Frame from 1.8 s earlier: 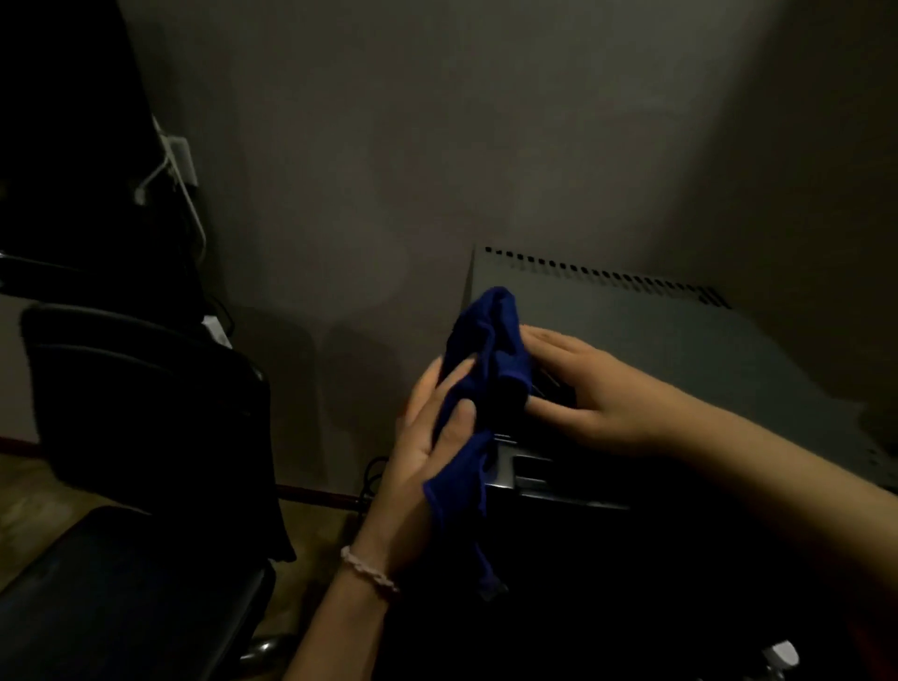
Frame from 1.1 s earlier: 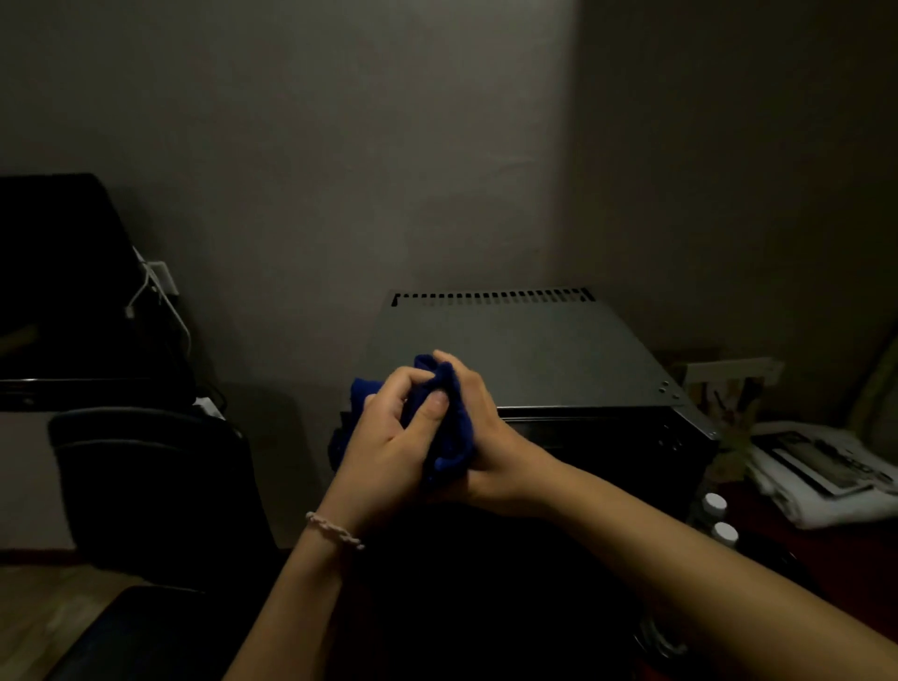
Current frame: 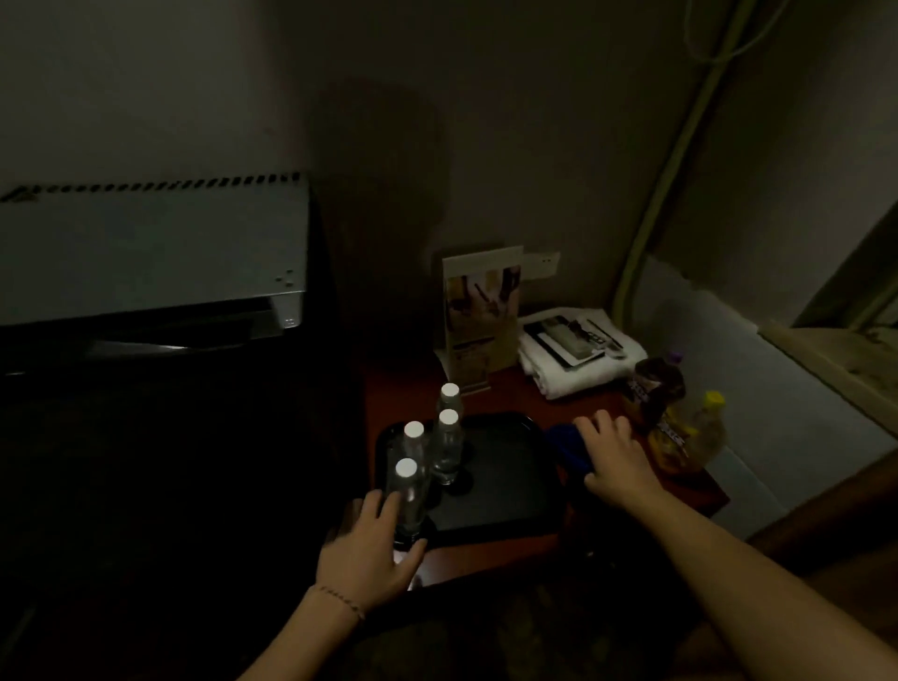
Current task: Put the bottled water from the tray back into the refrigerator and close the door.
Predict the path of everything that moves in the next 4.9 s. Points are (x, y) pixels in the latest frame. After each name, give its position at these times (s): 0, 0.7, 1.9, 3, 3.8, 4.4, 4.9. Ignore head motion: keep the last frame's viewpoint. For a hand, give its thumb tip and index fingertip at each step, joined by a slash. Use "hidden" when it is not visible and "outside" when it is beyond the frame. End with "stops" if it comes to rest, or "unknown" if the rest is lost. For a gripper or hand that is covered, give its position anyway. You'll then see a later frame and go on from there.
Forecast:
blue cleaning rag: (570, 448) (577, 457) (578, 464) stops
black mini fridge door: (168, 491) (168, 491) (168, 491) (174, 491) outside (443, 674) (458, 636)
left hand: (431, 534)/(405, 488) (450, 488)/(419, 451) (398, 495)/(377, 458) outside outside outside outside/(453, 675)
right hand: (588, 472)/(573, 425) (540, 468)/(537, 418) (421, 425)/(413, 380) outside unknown

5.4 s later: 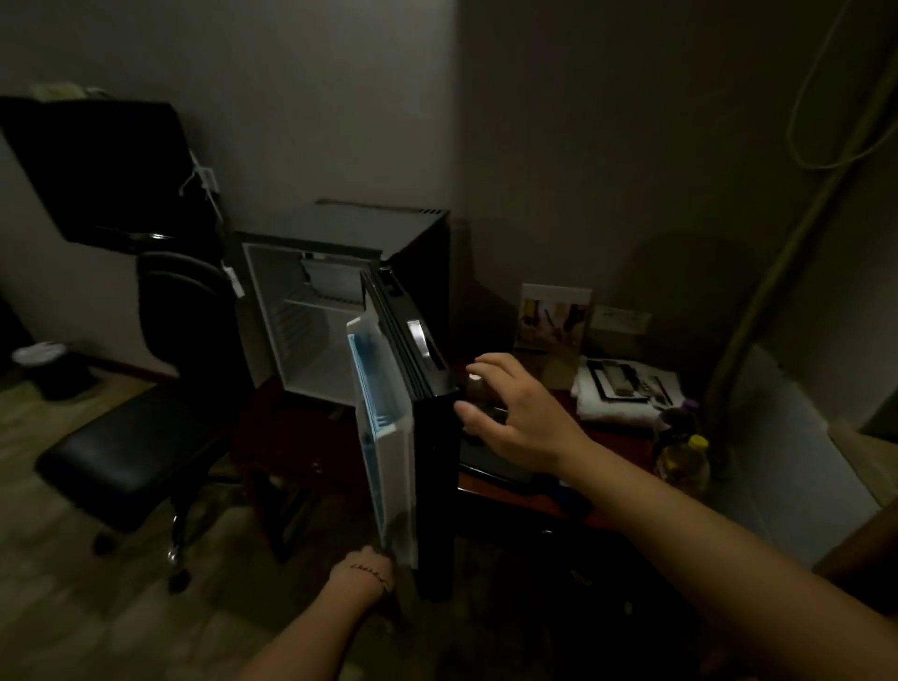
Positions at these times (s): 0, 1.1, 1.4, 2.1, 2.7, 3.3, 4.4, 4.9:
clear water bottle with white cap: hidden hidden hidden (475, 427) (515, 558) (341, 669) (295, 348) (319, 352)
clear water bottle with white cap: (471, 396) (471, 396) (475, 397) (500, 401) (563, 524) (401, 653) (325, 345) (331, 345)
left hand: (394, 581)/(382, 555) (467, 390)/(443, 368) (444, 398)/(429, 386) (488, 404)/(479, 388) (526, 517)/(521, 495) (351, 616)/(352, 594) (294, 337)/(299, 333) (318, 325)/(324, 320)
right hand: (457, 404)/(464, 366) (489, 385)/(480, 364) (472, 390)/(466, 374) (506, 395)/(498, 380) (565, 508)/(554, 484) (377, 628)/(366, 590) (313, 342)/(316, 334) (325, 326)/(331, 328)

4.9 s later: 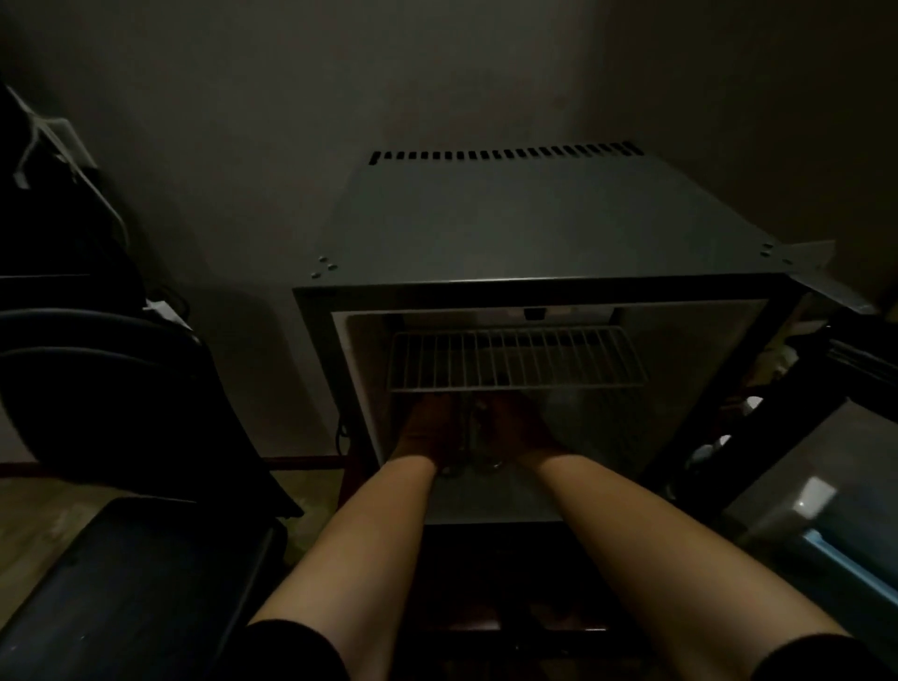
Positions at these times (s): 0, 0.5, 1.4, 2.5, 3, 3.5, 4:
clear water bottle with white cap: (449, 449) (442, 426) (444, 414) stops
clear water bottle with white cap: (485, 440) (482, 420) (492, 409) stops
left hand: (455, 412)/(449, 393) (469, 412)/(470, 405) (585, 656)/(544, 564) outside outside outside (792, 434)/(739, 405)
right hand: (474, 413)/(474, 407) (479, 402)/(484, 396) (589, 625)/(569, 542) outside outside outside (813, 417)/(769, 387)

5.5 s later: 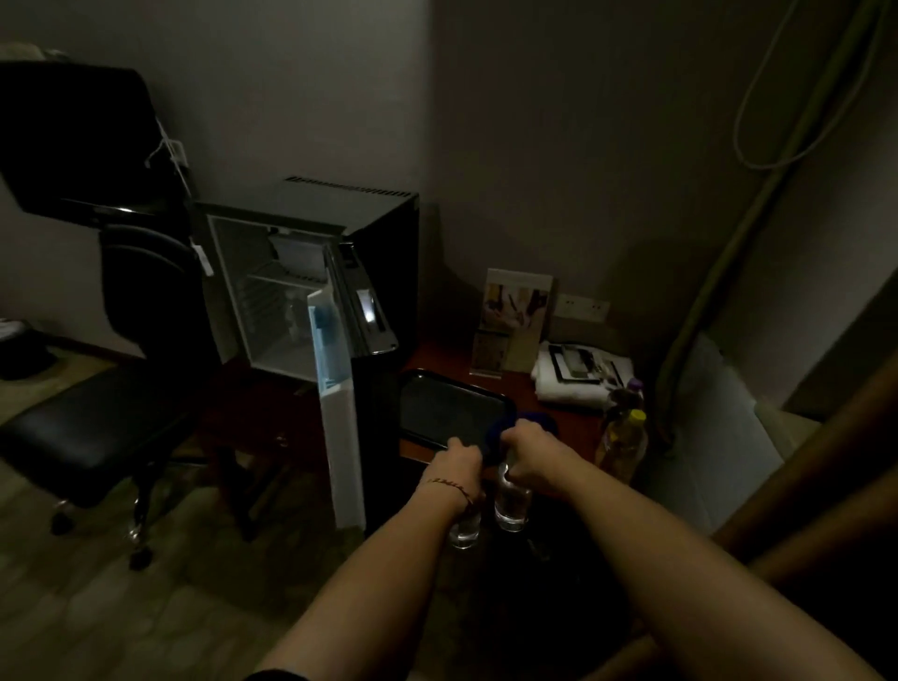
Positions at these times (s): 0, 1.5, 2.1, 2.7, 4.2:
clear water bottle with white cap: (466, 514) (206, 365) (269, 315) (275, 320) (285, 313)
clear water bottle with white cap: (512, 494) (240, 362) (290, 319) (295, 324) (299, 316)
left hand: (479, 484)/(470, 462) (213, 342)/(218, 333) (279, 308)/(287, 306) (284, 301)/(292, 295) (265, 305)/(263, 298)
right hand: (510, 469)/(502, 454) (232, 345)/(235, 339) (284, 301)/(291, 302) (289, 306)/(292, 306) (263, 313)/(280, 307)

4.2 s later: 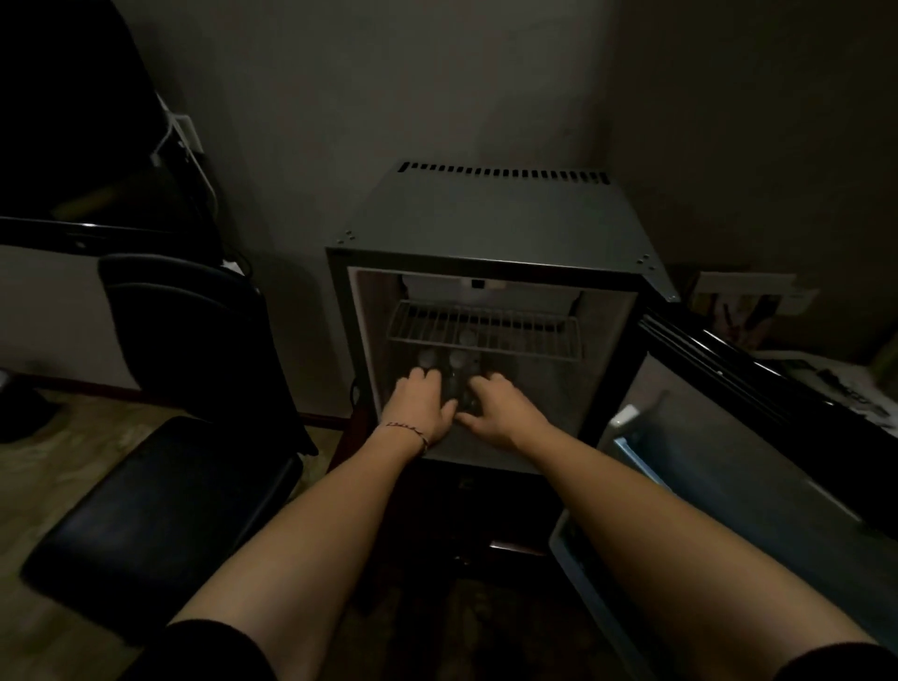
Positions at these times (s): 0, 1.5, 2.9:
black mini fridge door: (751, 484) (653, 527) (514, 415)
left hand: (453, 400)/(437, 383) outside (329, 295)/(336, 266)
right hand: (455, 415)/(466, 394) outside (360, 326)/(388, 277)

